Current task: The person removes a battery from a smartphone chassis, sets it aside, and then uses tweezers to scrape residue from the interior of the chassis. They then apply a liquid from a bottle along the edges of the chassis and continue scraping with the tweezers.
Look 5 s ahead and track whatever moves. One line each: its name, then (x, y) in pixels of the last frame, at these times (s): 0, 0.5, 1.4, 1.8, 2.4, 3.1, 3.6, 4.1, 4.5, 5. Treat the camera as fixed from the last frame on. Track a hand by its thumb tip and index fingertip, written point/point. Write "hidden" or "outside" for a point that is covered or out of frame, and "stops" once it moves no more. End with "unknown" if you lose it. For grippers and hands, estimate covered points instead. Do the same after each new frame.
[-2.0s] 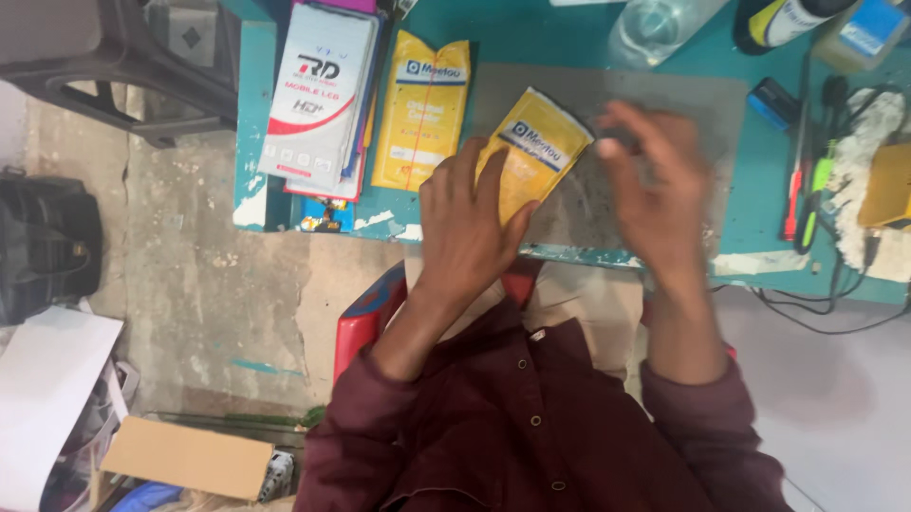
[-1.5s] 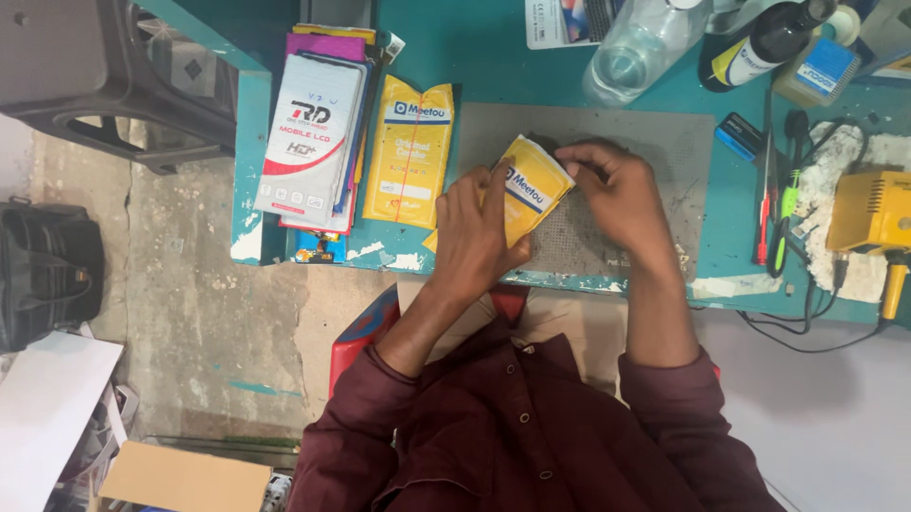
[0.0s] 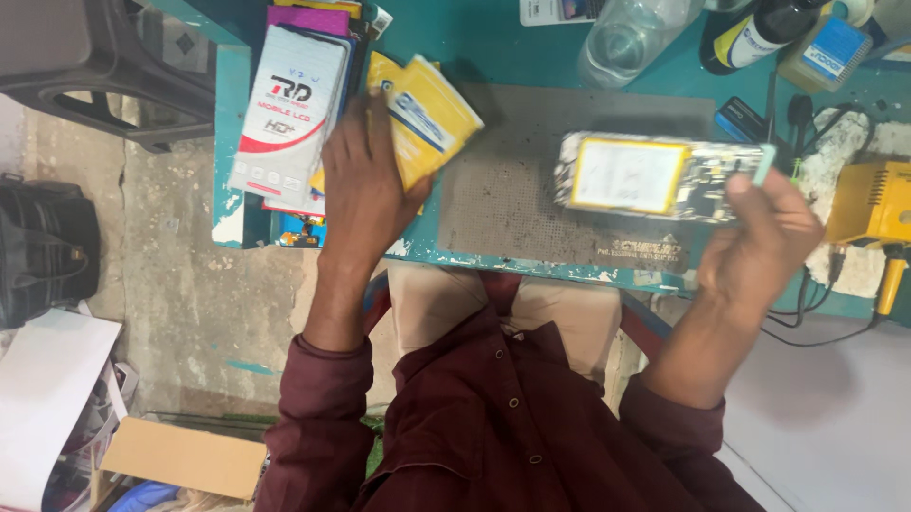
black smartphone chassis with battery: (662, 179) (566, 201) (516, 181) (487, 173) (420, 174) (407, 237) (419, 243) (589, 231) (645, 221) (666, 205)
phone display panel with green backing: (764, 164) (635, 163) (541, 216) (528, 197) (541, 194) (506, 167) stops
left hand: (435, 180)/(379, 91) (544, 249)/(551, 155) (520, 229)/(506, 167) (484, 200)/(493, 168) (382, 193)/(447, 169) (366, 262)/(440, 224) (380, 270)/(451, 232) (598, 298)/(559, 220) (631, 300)/(593, 212) (504, 127)/(508, 103)
right hand: (735, 182)/(746, 161) (629, 176)/(628, 155) (613, 157)/(582, 153) (601, 146)/(581, 142) (598, 124)/(583, 120) (558, 100)/(512, 54) (602, 155)/(595, 128) (563, 337)/(586, 243) (613, 322)/(622, 229) (649, 281)/(638, 204)

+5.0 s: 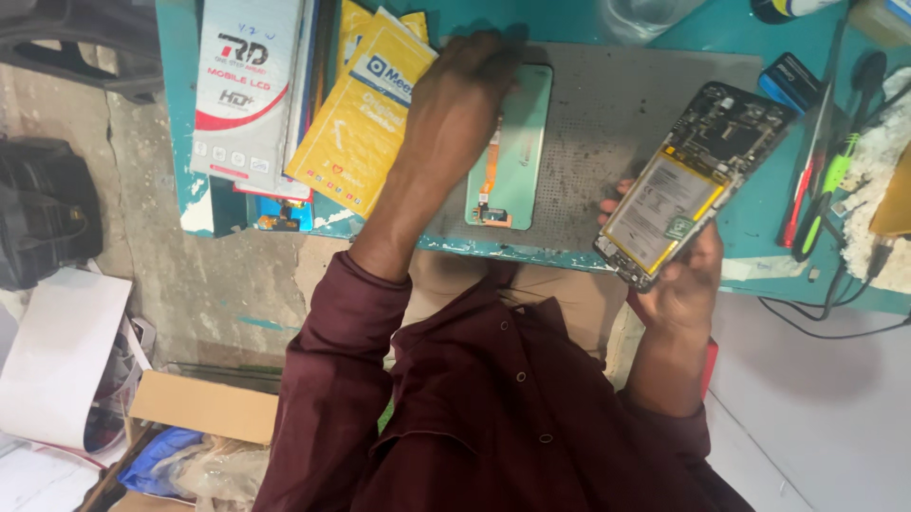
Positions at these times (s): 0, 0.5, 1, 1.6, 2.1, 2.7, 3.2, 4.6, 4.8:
yellow Meetou pouch with open top: (363, 114) (363, 114) (363, 114) (363, 114) (363, 114) (363, 114) (376, 92) (416, 267) (365, 97)
black smartphone chassis with battery: (692, 185) (677, 181) (643, 163) stops
left hand: (507, 87)/(513, 58) (488, 74)/(503, 48) (449, 19)/(453, 6) (466, 48)/(475, 29) (518, 233)/(520, 228) (442, 149)/(408, 104) (432, 128)/(340, 46) (411, 234)/(342, 241) (434, 127)/(270, 88)
right hand: (666, 270)/(660, 177) (633, 251)/(653, 163) (594, 214)/(638, 166) (585, 226)/(630, 183) (518, 230)/(521, 218) (516, 223)/(527, 214) (524, 226)/(534, 219) (530, 218)/(539, 211) (532, 220)/(538, 215)

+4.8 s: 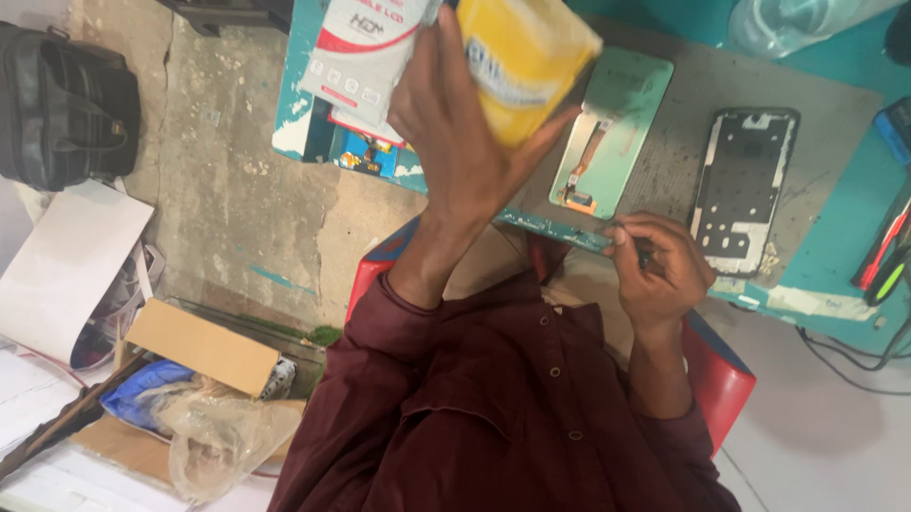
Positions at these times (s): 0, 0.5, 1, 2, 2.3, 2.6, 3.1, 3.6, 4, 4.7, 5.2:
yellow Meetou pouch with open top: (515, 64) (465, 101) stops
white RD mobile LCD pouch: (367, 36) (367, 36) (393, 25) (530, 229) (524, 254) (524, 251) (533, 252) (534, 252) (472, 126) (394, 23) (393, 32)
left hand: (566, 110)/(441, 29) (441, 36)/outside (446, 54)/outside (575, 226)/(495, 169) (573, 239)/(509, 191) (571, 248)/(511, 198) (574, 248)/(515, 198) (567, 240)/(513, 192) (522, 174)/(414, 98) (443, 39)/outside (616, 208)/(577, 131)
right hand: (620, 225)/(629, 222) (619, 231)/(626, 227) (621, 230)/(627, 226) (596, 283)/(628, 289) (563, 284)/(579, 282) (544, 307)/(554, 293) (570, 280)/(573, 272) (573, 275)/(567, 262) (673, 264)/(683, 251) (698, 248)/(774, 225) (678, 217)/(841, 188)

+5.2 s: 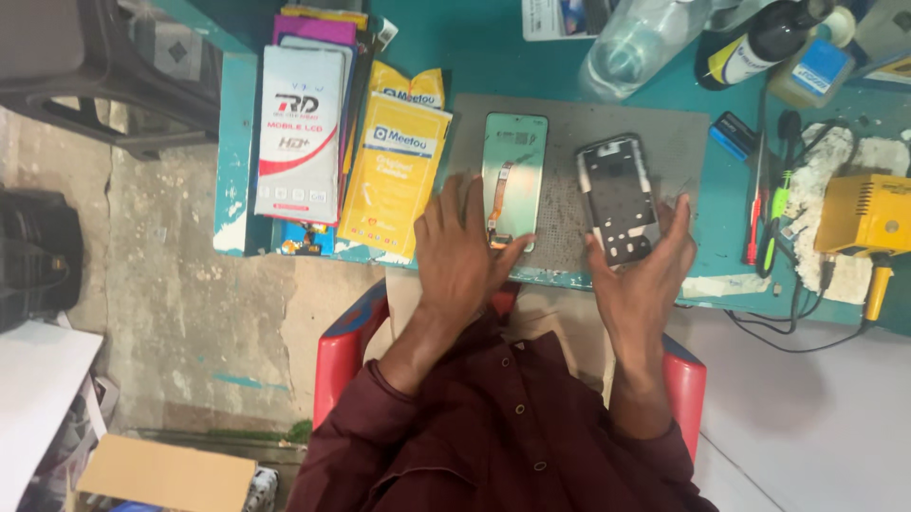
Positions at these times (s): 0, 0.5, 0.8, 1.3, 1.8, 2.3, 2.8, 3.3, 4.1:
black smartphone chassis with battery: (619, 199) (577, 184) (582, 188) (595, 191) (580, 197) (538, 245) (513, 274) (508, 219) (503, 203)
phone display panel with green backing: (512, 182) (512, 182) (506, 178) (490, 154) (379, 158) stops
metal tweezers: (757, 168) (757, 168) (757, 168) (757, 168) (757, 168) (757, 168) (757, 168) (753, 170) (698, 230)
left hand: (530, 238)/(478, 181) (540, 233)/(481, 177) (524, 230)/(475, 169) (480, 211)/(471, 198) (367, 191)/(348, 179) (524, 318)/(453, 202) (541, 317)/(450, 259) (525, 306)/(490, 182) (507, 296)/(501, 167)
right hand: (581, 234)/(691, 184) (546, 222)/(638, 159) (553, 231)/(646, 185) (563, 226)/(658, 188) (551, 234)/(642, 188) (525, 303)/(613, 236) (492, 354)/(588, 259) (717, 185)/(738, 170) (668, 239)/(660, 227)

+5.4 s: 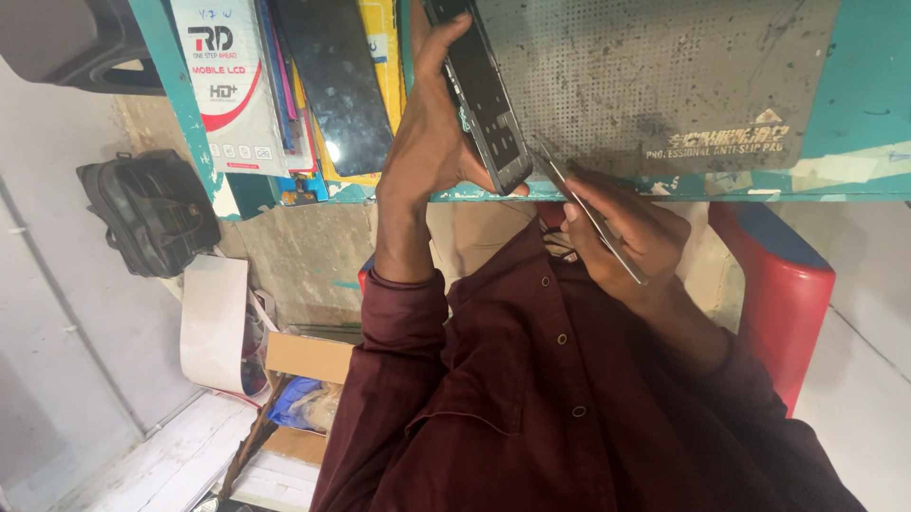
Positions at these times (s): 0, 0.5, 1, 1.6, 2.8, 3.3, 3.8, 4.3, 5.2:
black smartphone chassis with battery: (480, 88) (480, 90) (458, 71) (488, 79) (505, 58) stops
metal tweezers: (591, 218) (582, 214) (644, 178) (665, 190) (602, 130) (615, 127) (611, 129) (615, 138) (624, 132)
left hand: (528, 196)/(456, 26) (529, 190)/(453, 22) (535, 175)/(429, 21) (532, 208)/(434, 52) (583, 171)/(582, 121) (593, 168)/(589, 119) (601, 165)/(597, 112) (609, 165)/(605, 116) (609, 166)/(602, 123)
right hand: (567, 208)/(576, 176) (559, 202)/(565, 170) (618, 157)/(626, 133) (652, 164)/(668, 134) (890, 66)/outside outside unknown

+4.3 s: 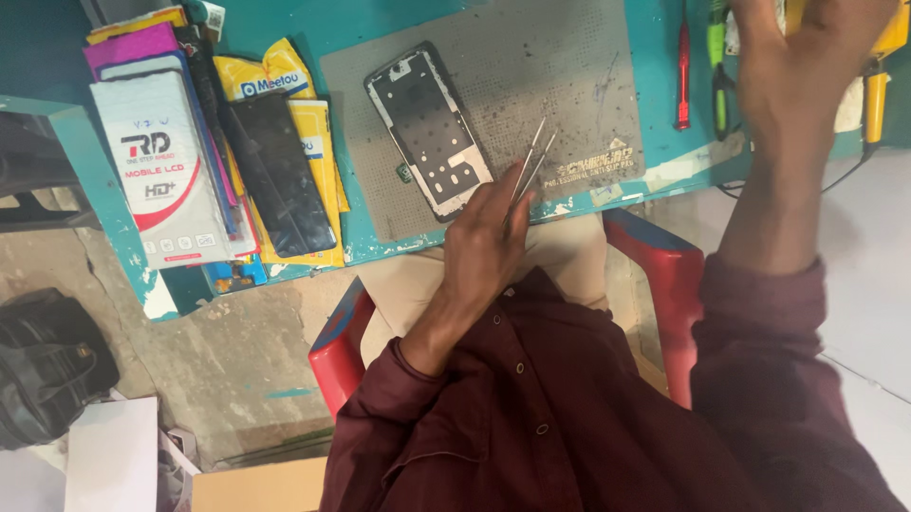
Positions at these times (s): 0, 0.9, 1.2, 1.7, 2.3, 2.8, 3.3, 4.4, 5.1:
metal tweezers: (530, 168) (532, 170) (532, 170) (531, 170) (528, 174) (532, 173) (532, 188) (540, 202) (527, 188)
small dark blade tool with blue handle: hidden (609, 149) (575, 139) (575, 121) (566, 122) (566, 133) (575, 153) (575, 129) (557, 154)
left hand: (529, 198)/(517, 161) (529, 201)/(516, 169) (529, 203)/(520, 198) (527, 199)/(518, 167) (523, 199)/(520, 171) (521, 203)/(518, 174) (508, 221)/(527, 197) (516, 238)/(514, 202) (517, 222)/(517, 187)
right hand: (732, 4)/outside (608, 148)/(614, 135) (577, 141)/(587, 126) (576, 123)/(583, 108) (569, 119)/(567, 113) (578, 138)/(577, 131) (583, 143)/(588, 140) (589, 136)/(591, 141) (574, 151)/(570, 152)

